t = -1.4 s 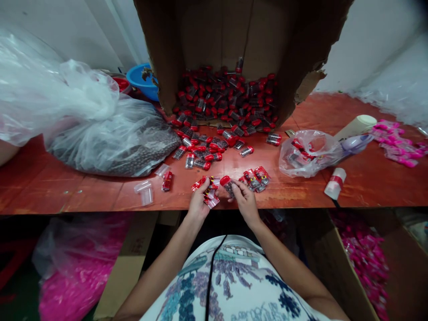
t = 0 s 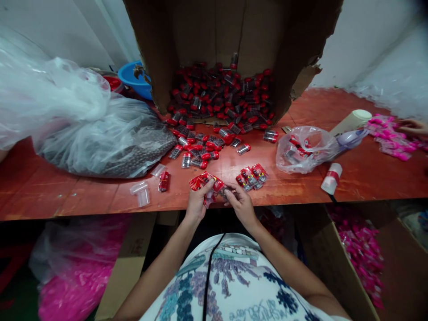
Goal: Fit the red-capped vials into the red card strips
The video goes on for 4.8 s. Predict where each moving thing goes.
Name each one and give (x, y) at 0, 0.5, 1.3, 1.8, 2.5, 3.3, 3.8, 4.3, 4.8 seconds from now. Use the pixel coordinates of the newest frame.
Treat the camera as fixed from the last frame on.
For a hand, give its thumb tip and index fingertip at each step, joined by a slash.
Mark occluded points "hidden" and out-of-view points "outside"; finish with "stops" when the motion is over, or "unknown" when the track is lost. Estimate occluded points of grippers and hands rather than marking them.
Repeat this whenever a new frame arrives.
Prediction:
stack of red card sleeves: (203, 185) (204, 186) (212, 187) (215, 189) (211, 192) (202, 188) (205, 189) stops
red-capped vial: (221, 188) (222, 191) (227, 193) (228, 194) (225, 188) (237, 181) stops
red-capped vial: (243, 149) (243, 149) (243, 149) (243, 149) (243, 149) (235, 152) (225, 184) (223, 191) (226, 193)
left hand: (214, 182)/(211, 181) (218, 186)/(214, 183) (225, 191)/(221, 188) (228, 193)/(226, 190) (222, 188)/(219, 186) (207, 181)/(206, 179) (212, 179)/(211, 179) (214, 182)/(211, 182) (218, 186)/(213, 184)
right hand: (227, 193)/(224, 185) (228, 194)/(224, 187) (230, 193)/(228, 185) (228, 197)/(227, 185) (225, 191)/(222, 182) (236, 153)/(234, 148) (225, 191)/(225, 178) (222, 195)/(221, 183) (222, 198)/(223, 189)

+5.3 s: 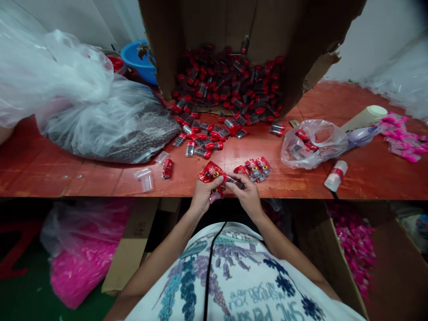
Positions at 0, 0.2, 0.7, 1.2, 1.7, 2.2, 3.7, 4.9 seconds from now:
stack of red card sleeves: (211, 176) (211, 177) (212, 176) (213, 175) (213, 174) (217, 174) (211, 178) (197, 174)
red-capped vial: (230, 179) (230, 182) (232, 180) (230, 182) (230, 182) (234, 179) (226, 177) (236, 173)
left hand: (224, 178)/(221, 175) (226, 181)/(221, 178) (226, 180)/(223, 175) (225, 181)/(222, 175) (227, 179)/(223, 174) (230, 180)/(226, 175) (220, 175)/(219, 170) (207, 168)/(203, 167)
right hand: (229, 184)/(228, 176) (228, 185)/(227, 177) (230, 183)/(231, 176) (229, 185)/(228, 176) (229, 187)/(230, 175) (229, 186)/(234, 171) (225, 179)/(222, 172) (234, 153)/(236, 137)

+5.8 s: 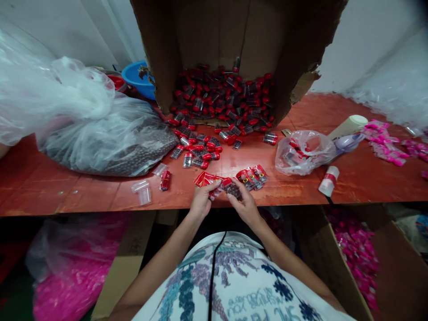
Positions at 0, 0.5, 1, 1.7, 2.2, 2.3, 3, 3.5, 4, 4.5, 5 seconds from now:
stack of red card sleeves: (207, 183) (208, 182) (213, 183) (215, 185) (215, 185) (215, 184) (219, 185) (215, 187) (218, 191) (221, 192) (256, 194)
batch of carded vials: (252, 177) (252, 177) (252, 177) (252, 177) (252, 177) (252, 177) (252, 177) (252, 177) (252, 177) (248, 178) (270, 190)
left hand: (221, 181)/(216, 179) (224, 184)/(219, 181) (227, 190)/(223, 185) (230, 192)/(225, 191) (227, 191)/(223, 185) (227, 191)/(223, 185) (233, 192)/(230, 188) (227, 191)/(224, 186) (231, 195)/(228, 191) (230, 189)/(226, 185) (265, 194)/(262, 191)
right hand: (231, 196)/(231, 179) (231, 196)/(229, 182) (230, 199)/(229, 184) (231, 198)/(230, 191) (232, 198)/(233, 190) (232, 198)/(233, 187) (232, 198)/(233, 187) (232, 201)/(233, 188) (233, 198)/(236, 192) (249, 175)/(257, 164) (262, 197)/(267, 181)

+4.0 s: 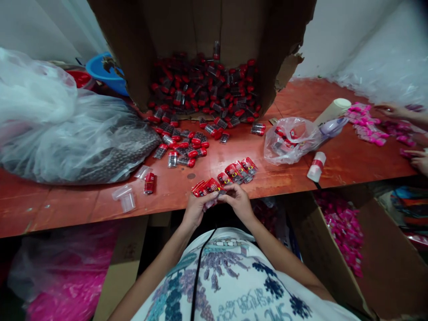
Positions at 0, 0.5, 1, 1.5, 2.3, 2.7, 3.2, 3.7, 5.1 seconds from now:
stack of red card sleeves: (204, 190) (209, 191) (244, 189) (285, 201) (195, 192) (168, 192) (176, 192) (188, 187) (185, 186)
batch of carded vials: (240, 172) (236, 174) (258, 183) (298, 216) hidden hidden hidden hidden hidden
red-capped vial: hidden hidden hidden hidden hidden (187, 158) (211, 164) (212, 184) (203, 189)
left hand: (218, 193)/(215, 189) (217, 186)/(214, 183) (254, 188)/(251, 185) (296, 208)/(292, 199) (206, 191)/(202, 188) (177, 190)/(175, 188) (184, 187)/(182, 185) (195, 181)/(193, 180) (200, 186)/(195, 182)
right hand: (221, 196)/(224, 189) (237, 170)/(245, 157) (251, 191)/(256, 174) (306, 209)/(306, 203) (210, 191)/(209, 194) (195, 164)/(186, 158) (213, 168)/(210, 160) (210, 189)/(210, 179) (203, 192)/(200, 184)

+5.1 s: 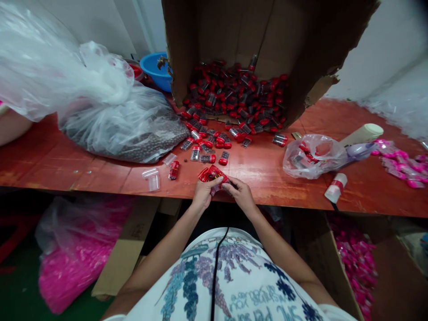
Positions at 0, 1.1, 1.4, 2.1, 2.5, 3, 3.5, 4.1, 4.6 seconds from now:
stack of red card sleeves: (210, 177) (216, 177) (219, 177) (217, 184) (209, 182) (201, 181) (206, 182) (207, 178) (209, 178)
red-capped vial: (225, 182) (234, 184) (236, 183) (256, 177) (261, 176) stops
red-capped vial: (224, 158) (224, 158) (224, 158) (224, 158) (224, 158) (224, 167) (227, 182) stops
left hand: (223, 179)/(218, 174) (229, 183)/(224, 176) (232, 184)/(228, 179) (226, 183)/(224, 178) (218, 180)/(215, 176) (208, 176)/(207, 174) (214, 174)/(212, 172) (219, 175)/(215, 173) (223, 179)/(219, 176)
right hand: (225, 185)/(222, 178) (230, 189)/(234, 176) (231, 188)/(235, 175) (255, 180)/(258, 174) (224, 180)/(218, 173) (226, 168)/(221, 164) (226, 187)/(226, 179) stops

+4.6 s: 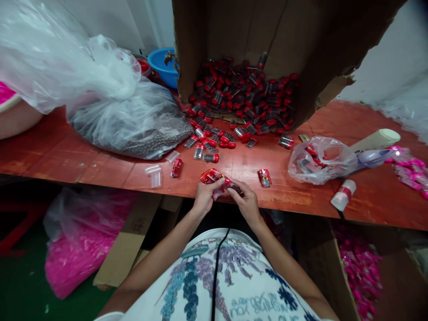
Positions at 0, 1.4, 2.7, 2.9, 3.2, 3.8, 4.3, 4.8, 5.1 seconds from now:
stack of red card sleeves: (211, 178) (222, 184) (197, 186) (198, 187) (203, 185) (205, 185) (206, 181) (211, 181) (213, 179)
red-capped vial: (228, 185) (234, 189) (254, 177) stops
red-capped vial: (211, 158) (211, 158) (212, 161) (226, 168) (229, 177) (223, 183) (223, 185) (230, 185) (231, 183)
left hand: (226, 180)/(222, 177) (235, 190)/(231, 184) (203, 180)/(200, 179) (204, 178)/(202, 178) (209, 177)/(207, 176) (212, 177)/(211, 175) (219, 180)/(214, 176) (223, 184)/(217, 172) (223, 186)/(218, 171)
right hand: (231, 189)/(230, 181) (235, 193)/(233, 182) (208, 165)/(213, 158) (221, 172)/(223, 165) (228, 182)/(225, 176) (223, 188)/(223, 176) (224, 189)/(223, 179) (226, 190)/(230, 182) (229, 187)/(235, 179)

